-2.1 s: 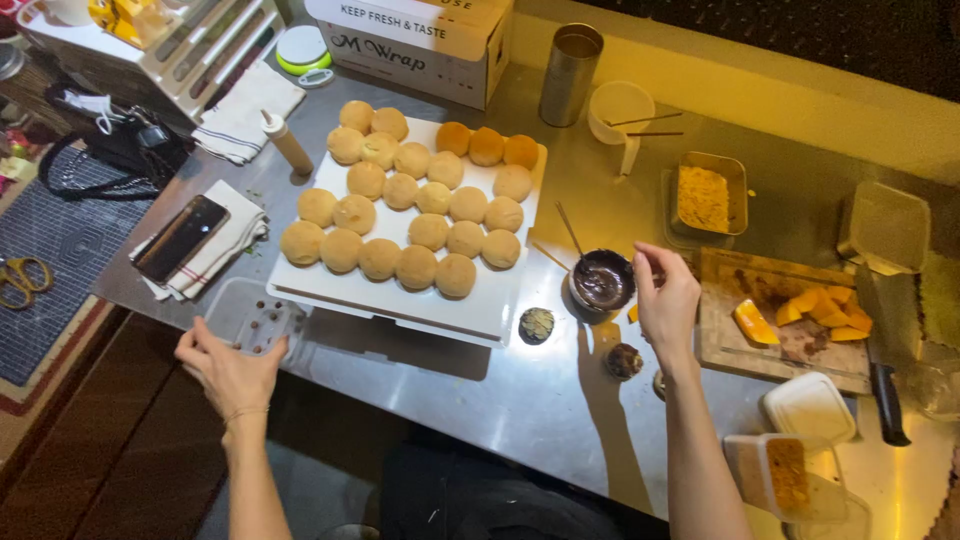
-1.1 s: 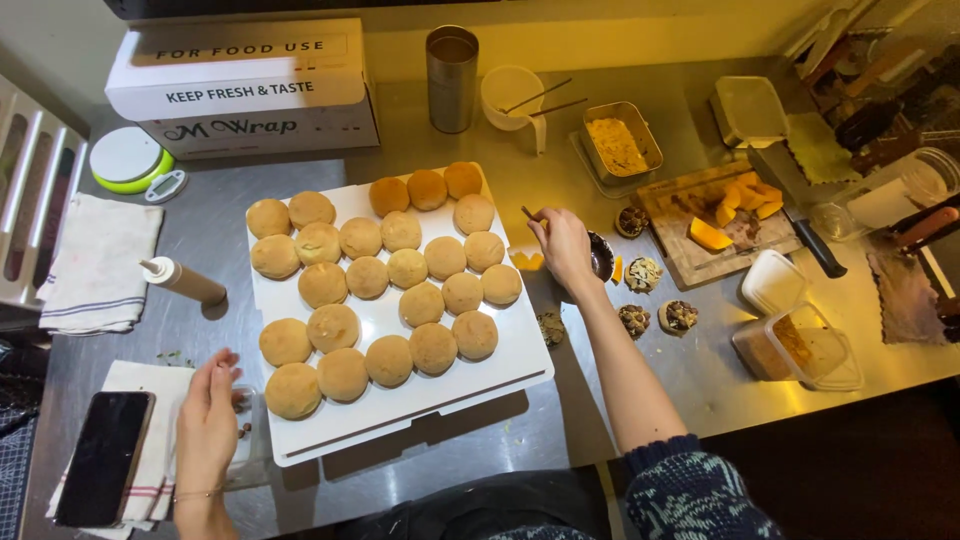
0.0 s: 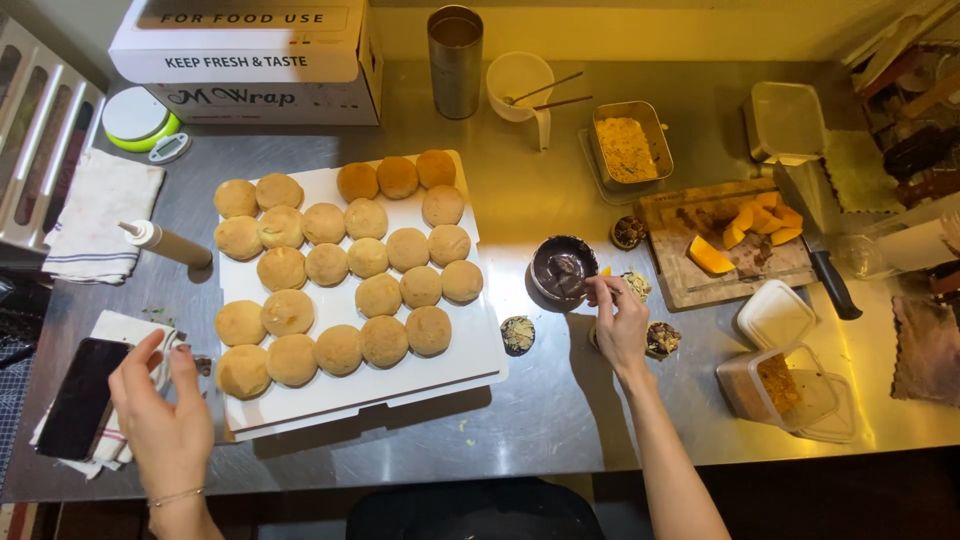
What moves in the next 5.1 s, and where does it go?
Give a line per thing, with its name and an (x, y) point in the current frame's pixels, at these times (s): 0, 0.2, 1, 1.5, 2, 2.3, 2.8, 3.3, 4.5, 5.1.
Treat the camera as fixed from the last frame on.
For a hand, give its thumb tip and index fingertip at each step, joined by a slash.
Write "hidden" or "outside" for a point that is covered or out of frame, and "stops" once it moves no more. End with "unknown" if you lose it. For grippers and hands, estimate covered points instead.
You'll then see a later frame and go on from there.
clear plastic tub with chocolate bits: (187, 384) (168, 387) (194, 386) stops
long thin metal spoon: (591, 285) (596, 286) (560, 317) (419, 122) (212, 185) (210, 201) (210, 192) (281, 170) (560, 285) (576, 311)
pale golden bun: (235, 198) (235, 198) (235, 198) (233, 194) (85, 167) (86, 182) (94, 177) (102, 170) (221, 189) (211, 196)
pale golden bun: (279, 192) (279, 192) (279, 192) (279, 192) (279, 192) (279, 192) (279, 192) (279, 192) (279, 192) (193, 113)
left hand: (178, 355)/(159, 333) (168, 388)/(182, 387) (108, 283)/(85, 251) (254, 212)/(238, 181) (77, 152)/(104, 160) (82, 169)/(106, 173) (90, 162)/(112, 168) (117, 164)/(109, 165) (286, 198)/(248, 181) (190, 93)/(199, 104)
right hand: (599, 283)/(589, 282) (607, 288)/(592, 285) (617, 295)/(621, 290) (470, 155)/(456, 146) (231, 180)/(223, 183) (216, 205)/(208, 211) (218, 193)/(208, 197) (329, 155)/(322, 166) (560, 289)/(555, 285) (632, 324)/(623, 315)

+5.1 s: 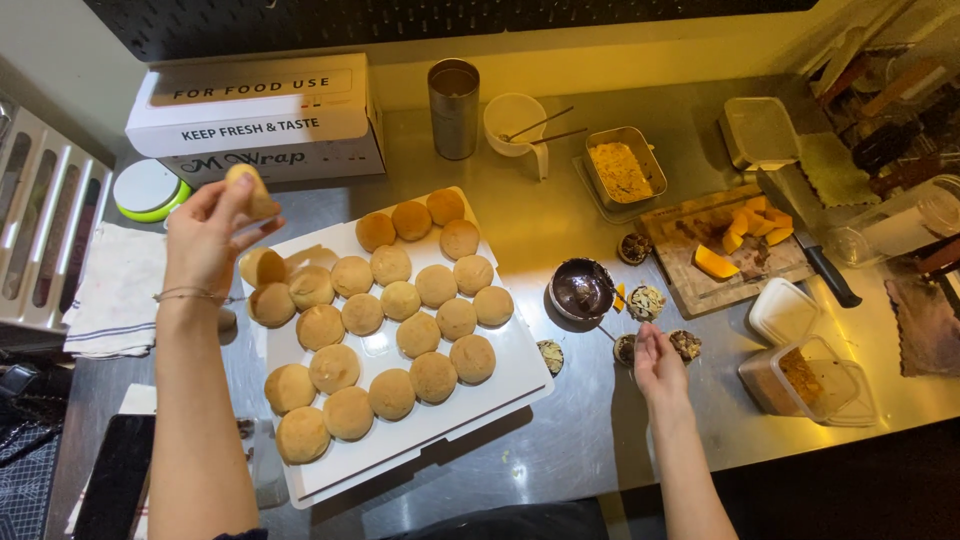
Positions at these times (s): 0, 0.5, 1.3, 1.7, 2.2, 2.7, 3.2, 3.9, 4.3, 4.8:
long thin metal spoon: (606, 332) (585, 226) (326, 246) (337, 233) (389, 207) (511, 197) (591, 306) (604, 330) (620, 302) (365, 233)
pale golden bun: (250, 192) (159, 223) (184, 209) (212, 209) (269, 213) (309, 250) (304, 254) (309, 248) stops
left hand: (250, 175)/(252, 183) (134, 206)/(151, 199) (194, 204)/(185, 189) (238, 207)/(213, 187) (285, 218)/(267, 194) (315, 233)/(314, 238) (309, 230)/(302, 236) (195, 288)/(190, 283) (202, 298)/(230, 287) (210, 271)/(248, 266)
right hand: (663, 338)/(652, 330) (638, 253)/(620, 249) (320, 245)/(312, 250) (339, 220)/(331, 228) (435, 197)/(426, 208) (574, 210)/(555, 210) (597, 309)/(591, 309) (664, 340)/(650, 332) (658, 285)/(657, 280) (375, 222)/(367, 230)

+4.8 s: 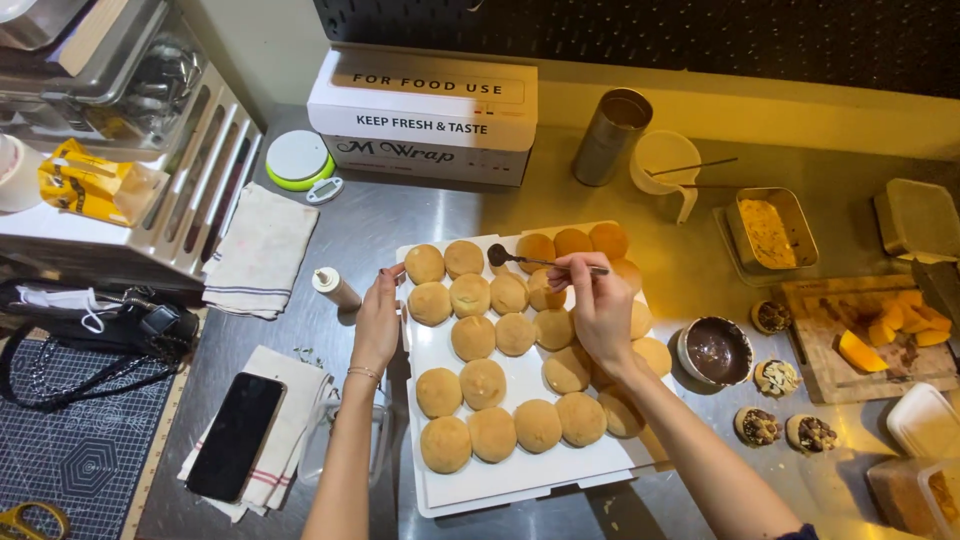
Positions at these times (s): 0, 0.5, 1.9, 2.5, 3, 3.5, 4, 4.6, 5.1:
long thin metal spoon: (540, 261) (533, 268) (751, 378) (725, 390) (725, 390) (725, 390) (725, 390) (725, 390) (727, 381)
chocolate nut-topped bun: (770, 316) (770, 316) (770, 316) (768, 321) (795, 325) (551, 246) (522, 250) (514, 256) (514, 256)
left hand: (383, 267)/(404, 264) (383, 263)/(407, 262) (336, 389)/(358, 378) (357, 404)/(366, 387) (372, 404)/(379, 386) (383, 398)/(397, 379) (384, 403)/(401, 383) (397, 384)/(380, 349) (559, 271)/(545, 244)
right hand: (575, 259)/(558, 264) (553, 272)/(540, 274) (795, 392)/(772, 382) (755, 338)/(778, 295) (780, 351)/(798, 299) (545, 279)/(529, 204) (523, 275)/(502, 211) (780, 299)/(753, 271) (749, 394)/(745, 399)

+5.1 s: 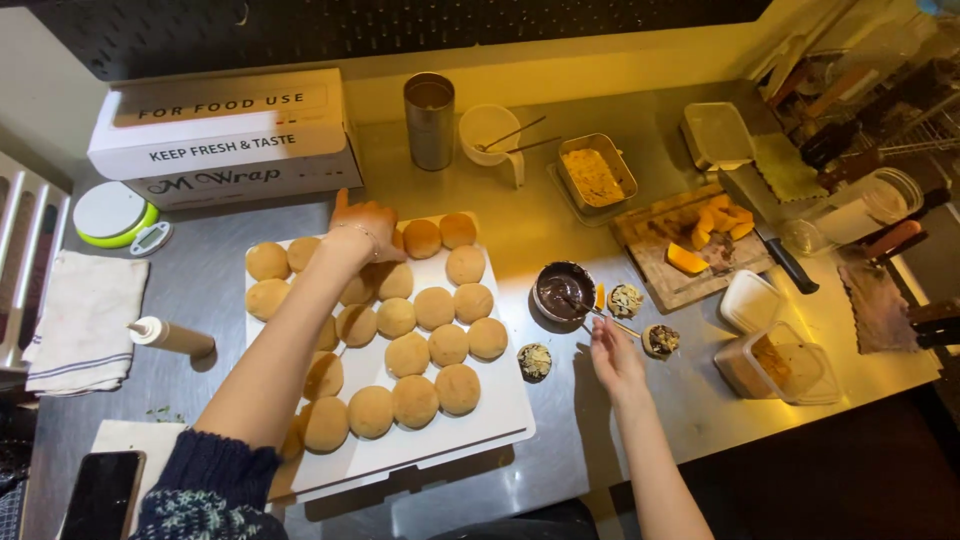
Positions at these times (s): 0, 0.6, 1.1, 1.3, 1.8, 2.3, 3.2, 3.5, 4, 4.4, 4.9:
long thin metal spoon: (597, 312) (603, 299) (599, 303) (611, 267) (408, 246) (409, 250) (469, 204) (538, 212) (596, 226) (582, 220) (432, 242)
orange-brown bun: (387, 240) (386, 231) (347, 152) (321, 170) (253, 171) (269, 166) (370, 204) (382, 233) (405, 233) (394, 238) (380, 244)
orange-brown bun: (420, 239) (420, 239) (420, 239) (420, 239) (420, 239) (420, 239) (420, 239) (420, 239) (420, 239) (403, 224) (320, 185)
left hand: (406, 253)/(390, 231) (401, 238)/(390, 215) (337, 118)/(355, 142) (332, 136)/(321, 150) (270, 167)/(252, 155) (281, 175)/(254, 145) (383, 223)/(368, 184) (394, 254)/(384, 221) (401, 238)/(386, 207) (409, 246)/(403, 210) (350, 190)/(322, 166)
right hand: (605, 317)/(605, 322) (633, 297)/(605, 305) (615, 328)/(612, 316) (629, 295)/(628, 287) (404, 241)/(395, 249) (398, 248)/(388, 252) (505, 219)/(494, 217) (583, 226)/(568, 223) (657, 246)/(636, 241) (649, 230)/(619, 227) (429, 245)/(420, 249)

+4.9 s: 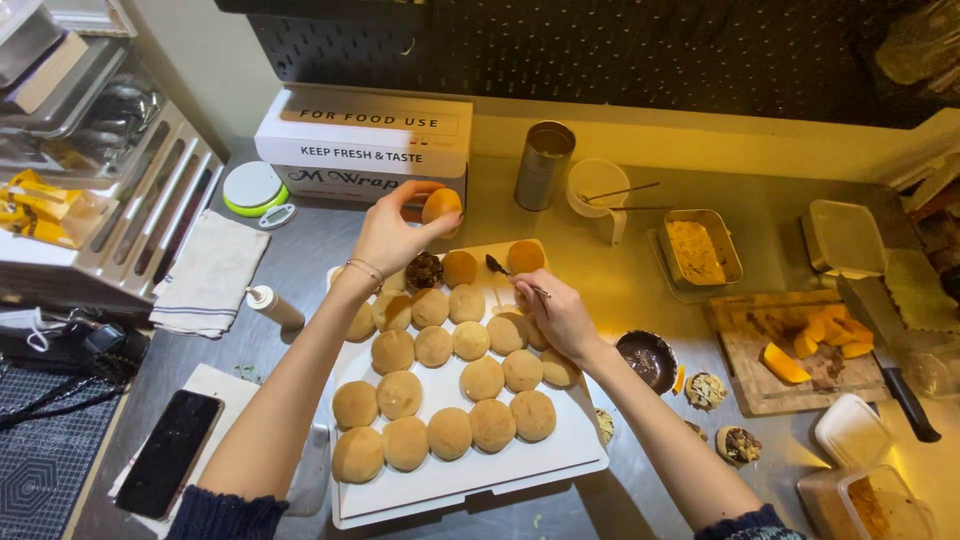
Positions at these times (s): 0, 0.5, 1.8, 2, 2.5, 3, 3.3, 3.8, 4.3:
long thin metal spoon: (518, 279) (517, 272) (637, 308) (630, 318) (615, 326) (660, 386) (669, 392) (680, 380) (595, 290)
orange-brown bun: (441, 208) (451, 212) (493, 253) (494, 257) (498, 259) (503, 262) (506, 264) stops
orange-brown bun: (525, 258) (525, 258) (525, 258) (525, 258) (525, 258) (550, 270) (558, 274) (561, 204) (515, 218)
left hand: (465, 218)/(443, 190) (473, 221)/(452, 194) (501, 273)/(495, 238) (500, 279)/(494, 244) (503, 286)/(496, 245) (560, 289)/(542, 248) (567, 293)/(550, 249) (580, 211)/(553, 199) (530, 216)/(519, 201)
right hand: (520, 284)/(510, 285) (527, 277)/(514, 274) (660, 332)/(648, 326) (651, 342)/(640, 333) (642, 350)/(632, 341) (671, 396)/(656, 389) (681, 401)/(666, 394) (695, 419)/(691, 408) (609, 294)/(595, 293)

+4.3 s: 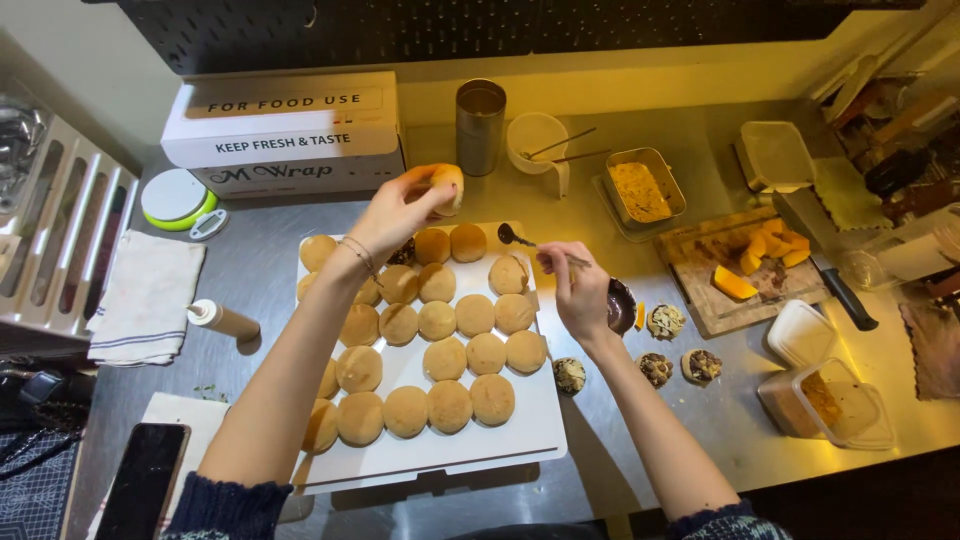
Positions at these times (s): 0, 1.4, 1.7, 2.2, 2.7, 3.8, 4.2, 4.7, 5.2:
long thin metal spoon: (540, 247) (575, 233) (628, 257) (619, 323) (653, 321) (300, 321) (288, 328) (342, 288) (393, 268)
orange-brown bun: (446, 187) (498, 219) (496, 235) (485, 231) stops
pale golden bun: (307, 288) (307, 288) (307, 288) (307, 288) (304, 311) (230, 334) (226, 322) (210, 321) (292, 311)
left hand: (460, 183)/(448, 170) (509, 231)/(500, 205) (509, 238)/(500, 222) (482, 211)/(473, 188) (322, 334)/(276, 297) (222, 336)/(239, 328) (222, 324)/(233, 314) (219, 326)/(206, 310) (312, 331)/(261, 291)
right hand: (553, 248)/(541, 250) (606, 258)/(595, 254) (666, 286)/(653, 278) (620, 331)/(611, 326) (683, 323)/(659, 318) (310, 319)/(303, 323) (298, 333)/(289, 332) (389, 271)/(372, 280) (427, 274)/(416, 274)

